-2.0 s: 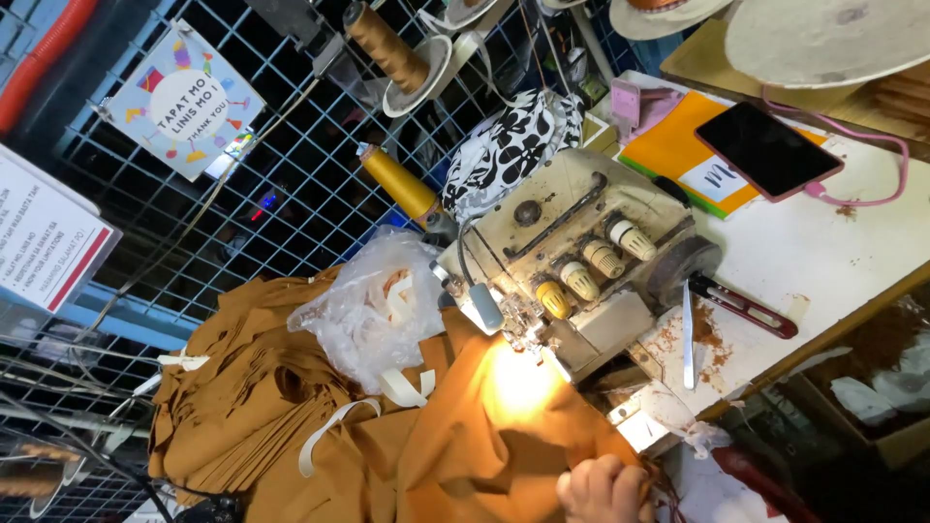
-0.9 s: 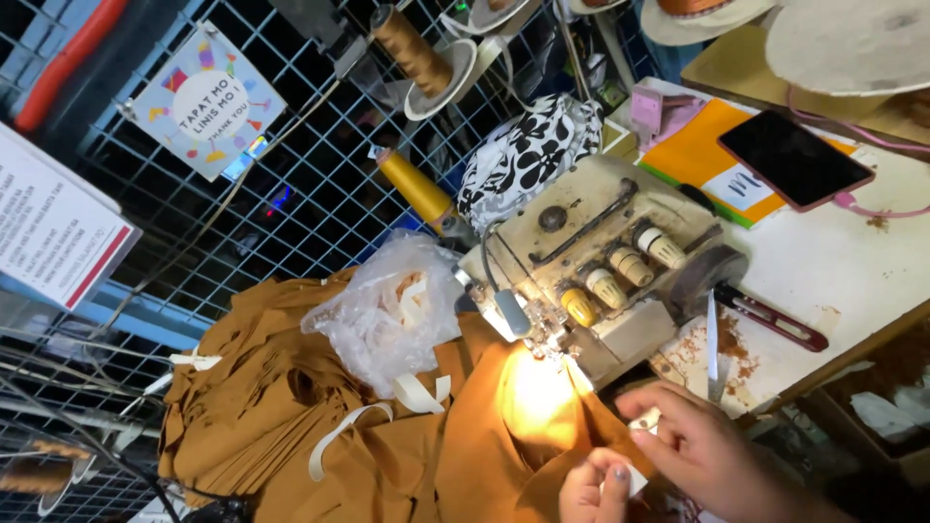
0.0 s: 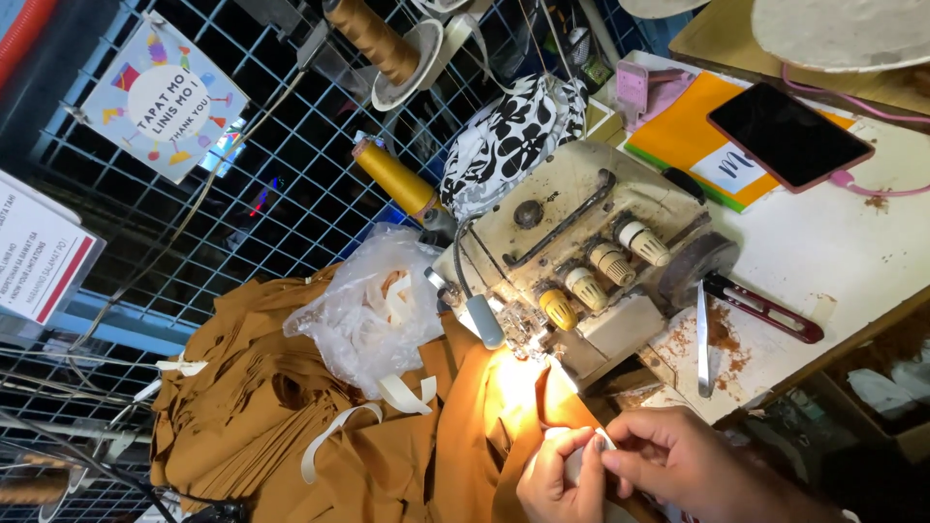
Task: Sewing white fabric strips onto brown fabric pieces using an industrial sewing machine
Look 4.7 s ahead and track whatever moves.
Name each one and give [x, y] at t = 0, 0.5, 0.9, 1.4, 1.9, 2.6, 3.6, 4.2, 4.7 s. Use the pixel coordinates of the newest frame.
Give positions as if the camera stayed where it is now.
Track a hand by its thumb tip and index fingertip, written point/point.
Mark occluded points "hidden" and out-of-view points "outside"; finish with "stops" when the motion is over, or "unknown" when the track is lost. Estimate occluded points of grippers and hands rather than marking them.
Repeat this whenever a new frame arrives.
white fabric strip: [596, 443] [598, 460] [601, 441] [605, 431] [607, 431] [601, 426] [602, 433] [596, 437] [591, 423]
left hand: [598, 436]/[594, 436] [551, 480]/[536, 471] [614, 498]/[615, 515] [639, 495]/[625, 511] [633, 480]/[625, 518] [633, 499]/[621, 517] [634, 481]/[631, 496] [602, 481]/[609, 497] [629, 497]/[608, 475]
right hand: [600, 459]/[605, 469] [605, 441]/[615, 467] [602, 442]/[611, 469] [610, 436]/[616, 463] [610, 436]/[613, 467] [610, 431]/[624, 465] [616, 450]/[620, 473] [602, 457]/[624, 479] [599, 440]/[597, 462]

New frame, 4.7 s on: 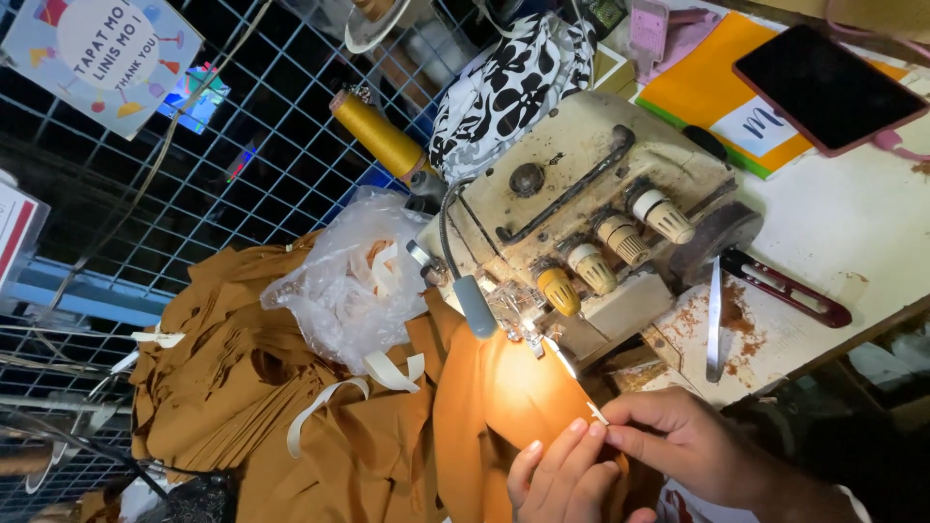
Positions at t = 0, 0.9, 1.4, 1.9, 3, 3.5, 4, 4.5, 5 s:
brown fabric piece: [501, 407] [470, 410] [470, 402] [470, 391] [483, 385] [480, 386] [490, 413] [479, 393] [471, 393]
white fabric strip: [596, 414] [565, 375] [565, 370] [555, 356] [538, 381] [534, 390] [526, 418] [552, 373] [556, 363]
left hand: [641, 506]/[614, 473] [610, 449]/[566, 403] [587, 428]/[569, 404] [547, 417]/[553, 404] [518, 391]/[532, 360] [540, 376]/[540, 343] [467, 365]/[464, 349] [569, 402]/[551, 414] [571, 398]/[557, 394]
right hand: [605, 433]/[602, 455] [577, 400]/[601, 395] [577, 398]/[600, 396] [581, 400]/[553, 354] [597, 403]/[560, 352] [602, 416]/[560, 370] [607, 414]/[558, 367] [602, 412]/[565, 384] [603, 407]/[564, 391]

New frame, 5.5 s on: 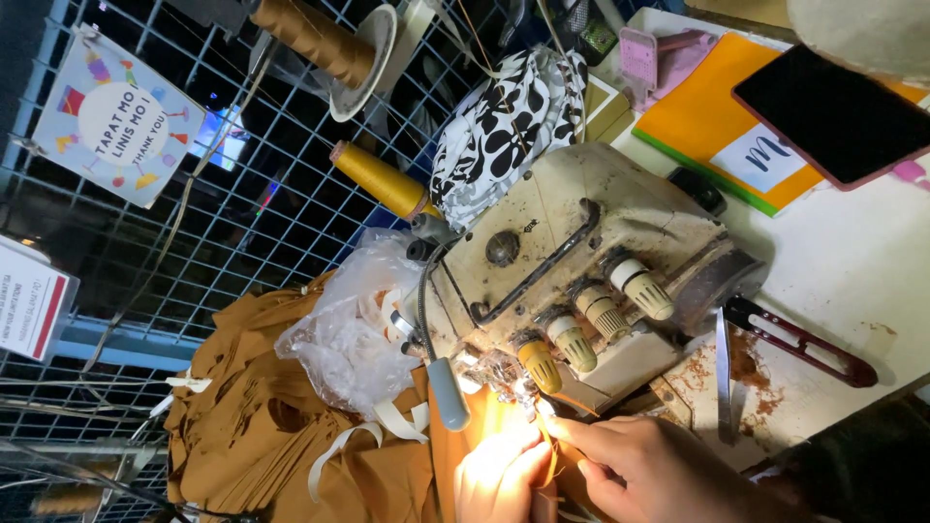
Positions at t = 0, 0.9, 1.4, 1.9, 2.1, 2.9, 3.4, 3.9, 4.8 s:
brown fabric piece: [462, 450] [457, 441] [439, 447] [456, 432] [462, 431] [473, 421] [473, 425] [467, 440] [467, 447]
white fabric strip: [546, 414] [546, 412] [527, 455] [531, 462] [531, 462] [528, 473] [532, 484] [533, 489] [548, 413]
left hand: [547, 475]/[545, 447] [560, 464]/[546, 442] [361, 462]/[266, 472] [552, 475]/[510, 458] [535, 453]/[529, 459] [514, 443]/[524, 427] [512, 431]/[506, 430] [516, 433]/[513, 417] [529, 432]/[528, 423]
right hand: [603, 463]/[541, 430] [594, 455]/[560, 442] [592, 445]/[592, 463] [608, 454]/[597, 466] [603, 454]/[567, 444] [603, 485]/[569, 417] [607, 472]/[550, 420] [606, 470]/[547, 420] [613, 485]/[570, 427]

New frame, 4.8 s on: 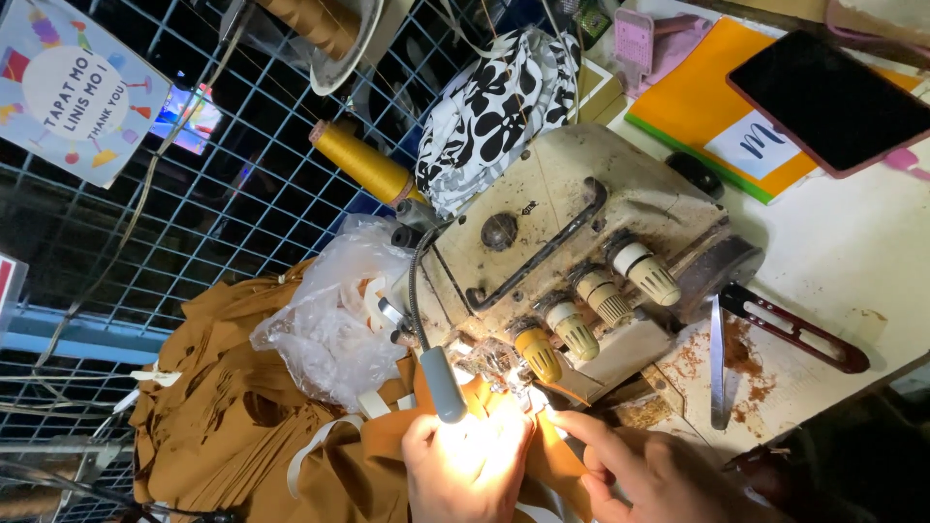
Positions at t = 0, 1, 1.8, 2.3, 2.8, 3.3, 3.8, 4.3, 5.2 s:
brown fabric piece: [458, 443] [434, 446] [428, 445] [427, 443] [429, 449] [446, 457] [449, 459] [459, 450] [492, 448]
white fabric strip: [541, 407] [544, 409] [532, 397] [537, 398] [548, 412] [544, 414] [547, 417] [548, 415] outside
left hand: [523, 427]/[523, 418] [530, 428]/[531, 422] [535, 423]/[523, 437] [537, 432]/[538, 430] [538, 448]/[540, 432] [549, 491]/[546, 444] [557, 487]/[554, 444] [556, 487]/[551, 438] [486, 502]/[452, 514]
right hand: [604, 477]/[561, 420] [602, 483]/[557, 419] [602, 476]/[545, 392] [603, 469]/[543, 401] [575, 483]/[599, 487] [580, 486]/[591, 498] [587, 487]/[579, 494] [585, 488]/[570, 494] [577, 504]/[600, 500]

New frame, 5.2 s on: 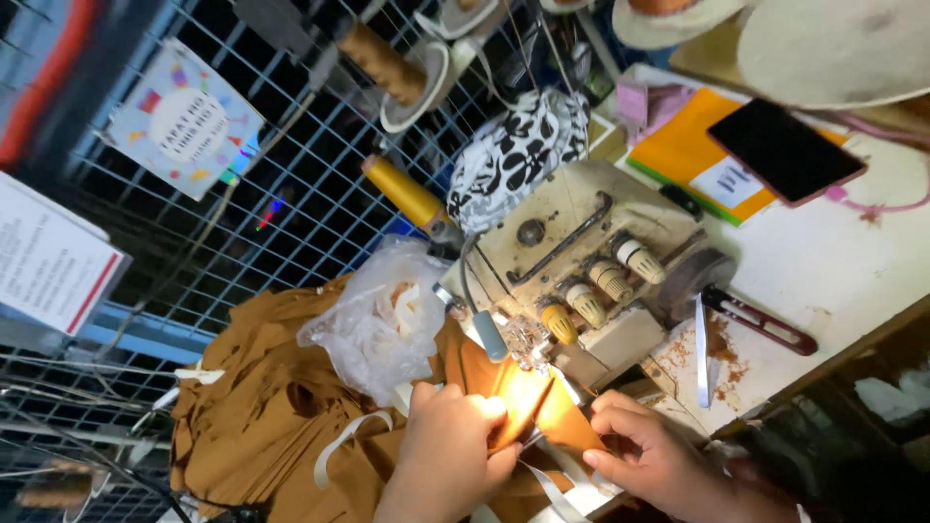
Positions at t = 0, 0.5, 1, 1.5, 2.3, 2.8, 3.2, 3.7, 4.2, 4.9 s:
brown fabric piece: [516, 407] [510, 429] [515, 422] [523, 429] [524, 428] [525, 422] [531, 417] [514, 422] [516, 423] [471, 382]
white fabric strip: [555, 472] outside [566, 385] [562, 383] [563, 386] [564, 384] [563, 383] [560, 383] stops
left hand: [512, 446]/[484, 453] [518, 486]/[506, 480] [542, 473]/[554, 465] [610, 522]/outside [627, 493]/[625, 500] [623, 505]/[621, 510] [547, 421]/[546, 421] [597, 467]/[596, 457] [592, 468]/[590, 464] [526, 403]/[522, 381]
right hand: [586, 457]/[605, 453] [563, 483]/[571, 482] [595, 497]/[580, 488] [611, 493]/[612, 486] [634, 505]/[629, 509] [621, 496]/[635, 519] [596, 509]/outside [596, 513]/outside [615, 506]/outside [567, 419]/[583, 436]

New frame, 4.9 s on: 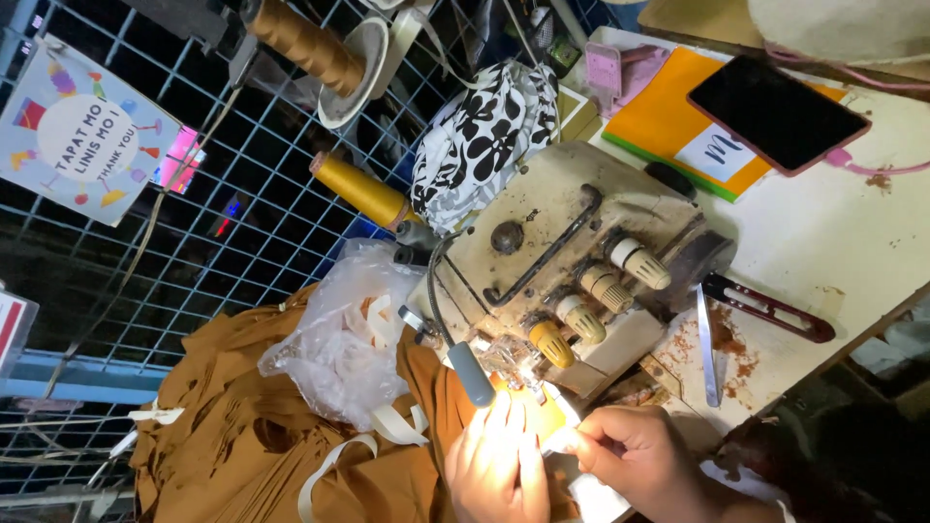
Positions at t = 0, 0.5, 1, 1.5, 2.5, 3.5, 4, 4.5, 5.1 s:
brown fabric piece: [462, 414] [446, 406] [435, 406] [434, 405] [534, 453] outside outside outside outside
white fabric strip: [561, 410] hidden hidden hidden hidden hidden hidden outside outside
brown fabric piece: [363, 493] [363, 493] [363, 493] [363, 493] [363, 493] [363, 493] [363, 493] [363, 493] outside
left hand: [528, 434]/[520, 408] [493, 405]/[497, 383] [531, 422]/[502, 378] [490, 404]/[495, 367] [546, 470]/[516, 437] outside outside/[377, 509] outside outside
right hand: [575, 443]/[596, 463] [572, 450]/[611, 464] [582, 464]/[581, 469] [580, 466]/[581, 472] [622, 380]/[613, 412] [633, 457]/[635, 472] outside outside outside

